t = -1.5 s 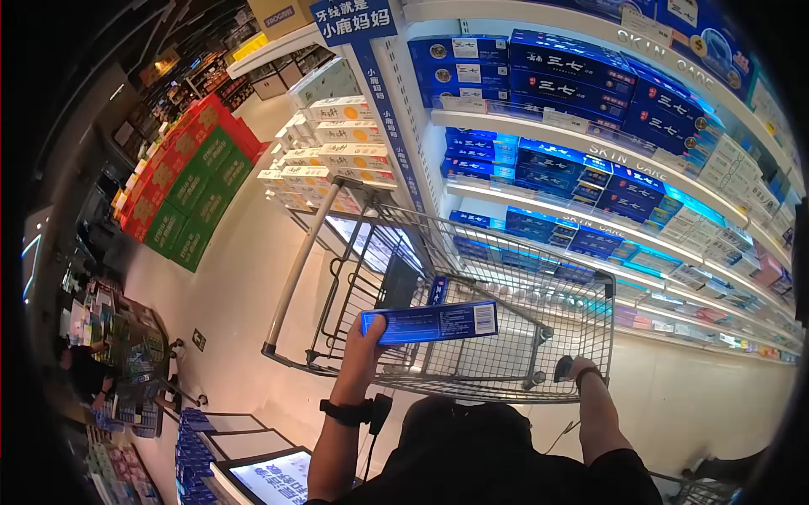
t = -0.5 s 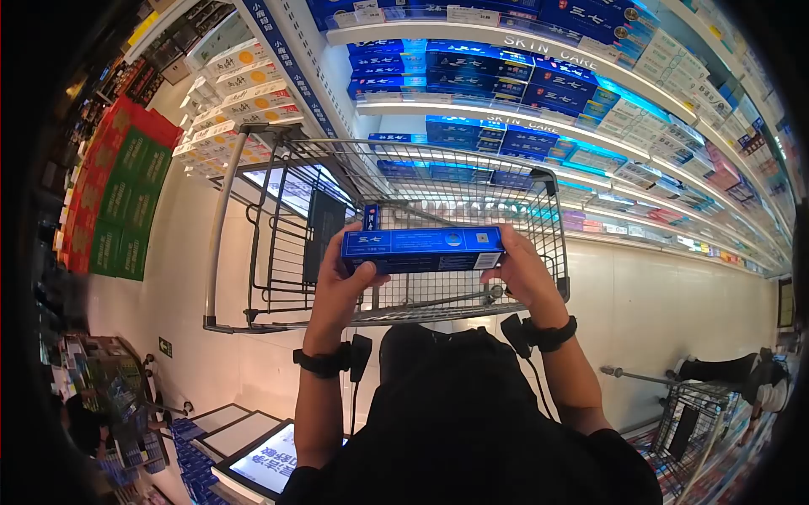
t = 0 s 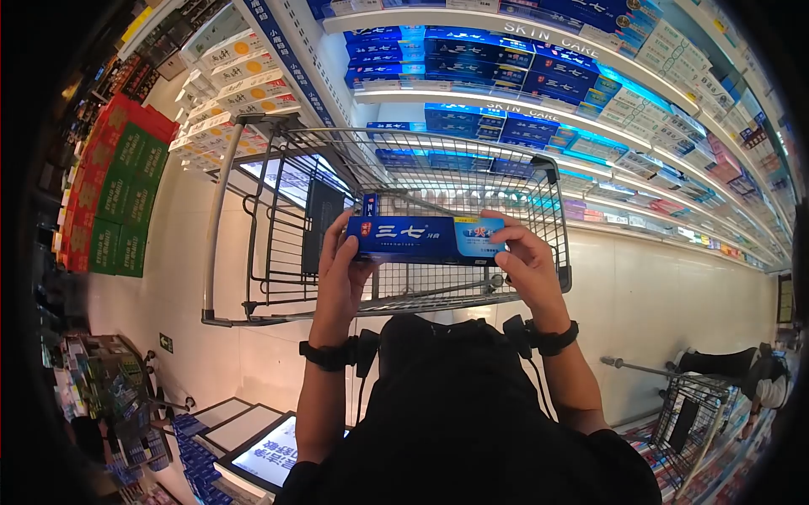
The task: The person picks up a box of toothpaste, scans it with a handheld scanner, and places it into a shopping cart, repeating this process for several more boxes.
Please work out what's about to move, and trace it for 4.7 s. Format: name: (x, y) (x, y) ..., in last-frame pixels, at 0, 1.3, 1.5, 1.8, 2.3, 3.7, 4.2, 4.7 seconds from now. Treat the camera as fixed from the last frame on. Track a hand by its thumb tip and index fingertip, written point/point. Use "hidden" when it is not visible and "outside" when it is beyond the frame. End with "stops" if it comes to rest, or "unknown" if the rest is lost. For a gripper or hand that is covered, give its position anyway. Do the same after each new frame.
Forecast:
blue toothpaste box: (426, 239) (376, 221) (371, 222) stops
blue toothpaste box: (384, 37) (384, 37) (384, 37) (384, 37) (384, 37) (384, 37) (376, 49) (371, 48)
left hand: (351, 236)/(353, 212) (217, 227)/(200, 205) (226, 240)/(213, 221) (227, 238)/(217, 225) (225, 246)/(217, 231) (226, 245)/(216, 225) stops
right hand: (497, 258)/(493, 224) (382, 238)/(389, 247) (368, 237)/(378, 244) (365, 235)/(376, 238) (365, 228)/(373, 224) (396, 72)/(393, 70) (395, 71)/(391, 65) (389, 66)/(387, 51)

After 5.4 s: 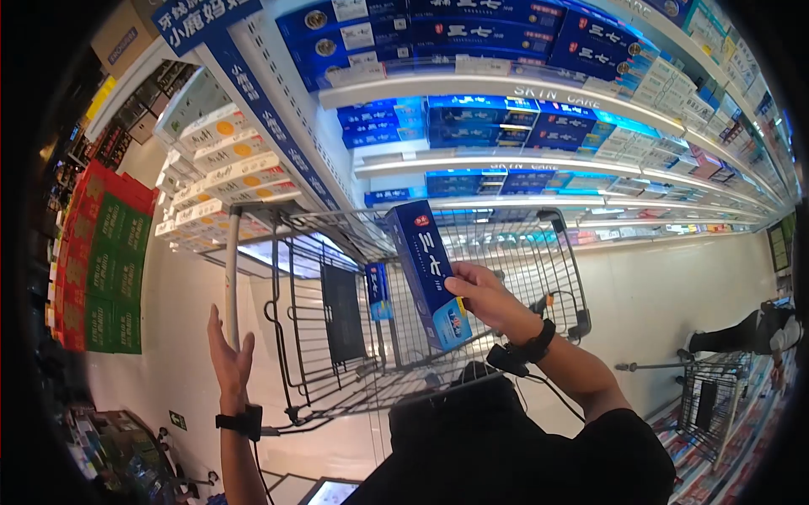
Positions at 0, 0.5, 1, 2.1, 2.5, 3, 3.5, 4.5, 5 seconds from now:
blue toothpaste box: (430, 274) (544, 348) (545, 347) (547, 349) (534, 355) (528, 365) (477, 357) (422, 338) (451, 311)
black handheld barcode scanner: (540, 306) (540, 306) (540, 306) (540, 306) (540, 306) (540, 306) (540, 306) (521, 302) (601, 298)
left hand: (250, 338)/(214, 307) (464, 327)/(456, 298) (474, 342)/(461, 313) (463, 345)/(458, 325) (452, 348)/(452, 336) (455, 354)/(452, 341) (418, 355)/(421, 345) (378, 351)/(370, 340) (398, 305)/(390, 296)
right hand: (447, 280)/(433, 277) (544, 331)/(525, 322) (575, 343)/(558, 325) (574, 340)/(579, 297) (562, 346)/(566, 302) (563, 328)/(543, 331) (526, 339)/(511, 327) (526, 304)/(529, 302) (578, 328)/(578, 302)

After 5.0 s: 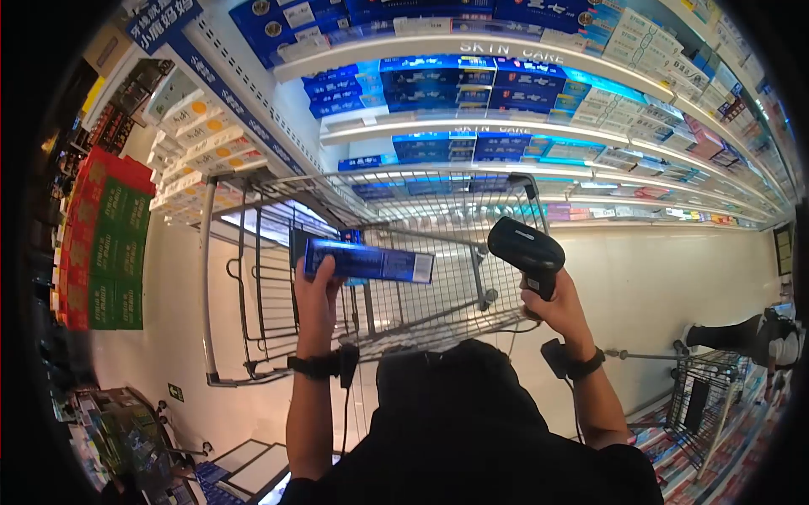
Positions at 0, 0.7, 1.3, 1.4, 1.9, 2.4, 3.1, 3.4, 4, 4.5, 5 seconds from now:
blue toothpaste box: (369, 263) (389, 281) (377, 278) (362, 282) (285, 319) (288, 316) (297, 304) (308, 310) (280, 330) (290, 335) (299, 237)
black handheld barcode scanner: (528, 252) (473, 314) (499, 294) (513, 281) (496, 265) (513, 286) (517, 280) stops
left hand: (328, 258)/(324, 250) (364, 239)/(349, 222) (348, 252)/(337, 238) (334, 260)/(322, 247) (269, 315)/(258, 304) (255, 322)/(249, 315) (267, 303)/(267, 298) (291, 303)/(287, 289) (295, 307)/(294, 279) (330, 312)/(324, 293) (211, 317)/(192, 301)
right hand: (524, 294)/(526, 266) (482, 344)/(481, 329) (511, 327)/(509, 307) (521, 308)/(525, 290) (509, 273)/(508, 267) (519, 289)/(522, 279) (491, 266)/(494, 254) (431, 259)/(409, 283) (416, 312)/(401, 277) (401, 348)/(395, 338) (349, 276)/(357, 278)

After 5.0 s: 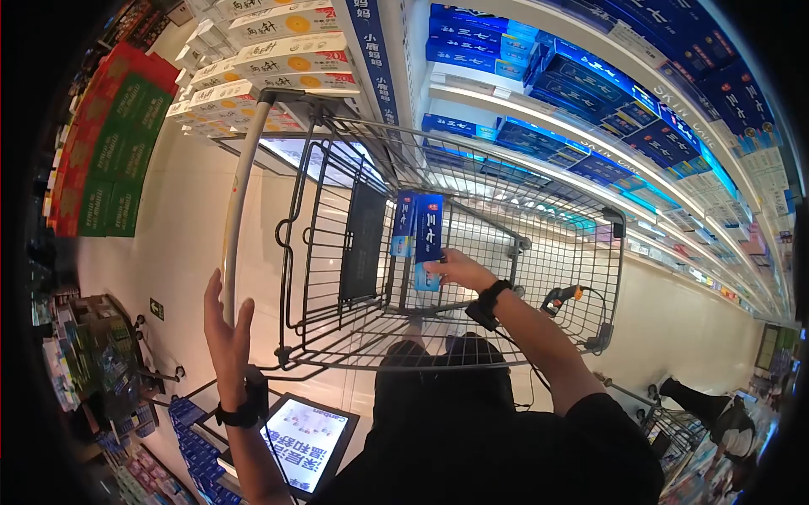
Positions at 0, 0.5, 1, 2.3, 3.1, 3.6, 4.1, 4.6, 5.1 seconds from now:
blue toothpaste box: (429, 241) (405, 225) (404, 221) (464, 243) stops
metal wire shopping cart: (432, 246) (432, 246) (432, 246) (469, 261) (494, 272) (509, 268) stops
left hand: (246, 301)/(217, 273) (260, 305)/(221, 272) (259, 310)/(221, 273) (251, 296)/(213, 280) (290, 316)/(252, 302) (313, 310)/(293, 299) (311, 309)/(297, 313) (309, 317)/(297, 321) (305, 314)/(292, 317)
right hand: (424, 264)/(425, 264) (398, 240)/(403, 243) (402, 236)/(411, 230) (553, 327)/(552, 321) (586, 332)/(585, 327) (597, 332)/(597, 328) stops

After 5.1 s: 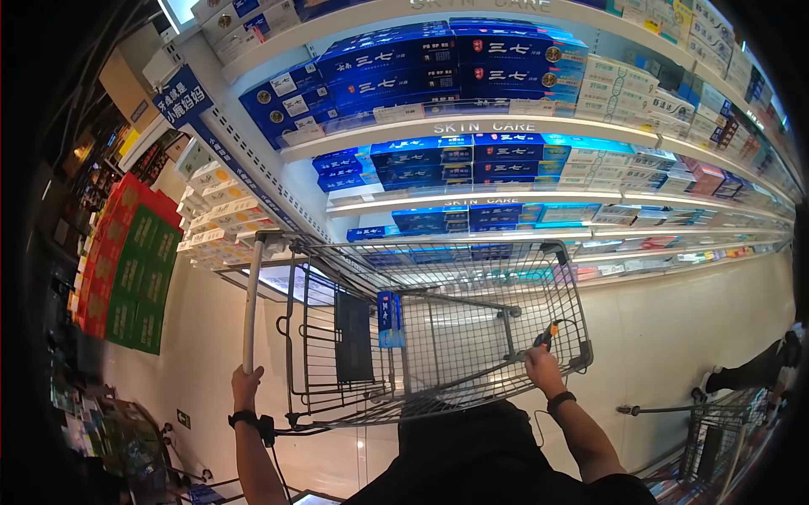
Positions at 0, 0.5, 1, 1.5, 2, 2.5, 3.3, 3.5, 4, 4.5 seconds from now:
metal wire shopping cart: (420, 328) (420, 328) (424, 327) (421, 327) (422, 328) (421, 328) (416, 325) (416, 324) (401, 330) (397, 335)
left hand: (260, 368)/(255, 372) (260, 368)/(253, 372) (259, 368)/(252, 372) (259, 368)/(252, 373) (259, 369)/(252, 371) (257, 368)/(253, 375) (257, 368)/(253, 374) (256, 368)/(252, 375) (248, 379)/(245, 384) (250, 384)/(246, 391)
right hand: (529, 359)/(527, 355) (527, 359)/(527, 356) (527, 358)/(525, 354) (526, 357)/(525, 354) (527, 358)/(525, 355) (526, 358)/(525, 355) (526, 359)/(524, 356) (524, 361)/(523, 357) (513, 365)/(511, 361) (513, 373)/(511, 371)

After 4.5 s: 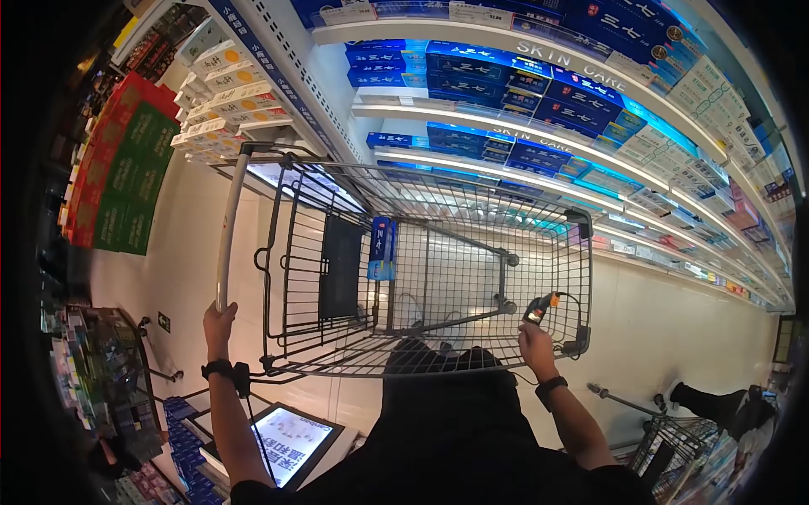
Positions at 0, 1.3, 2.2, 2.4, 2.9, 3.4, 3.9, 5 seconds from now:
metal wire shopping cart: (412, 265) (403, 337) (396, 334) (400, 327) (408, 298) (414, 281) (404, 273) (386, 255)
left hand: (233, 303)/(229, 311) (230, 346)/(225, 349) (228, 336)/(225, 339) (228, 331)/(225, 335) (229, 317)/(224, 323) (227, 311)/(224, 316) (222, 306)/(218, 313) (222, 305)/(217, 310)
right hand: (523, 333)/(521, 330) (506, 387)/(507, 381) (515, 374)/(515, 371) (517, 368)/(518, 365) (521, 347)/(521, 346) (518, 336)/(518, 332) (510, 329)/(509, 325) (468, 83)/(471, 51)

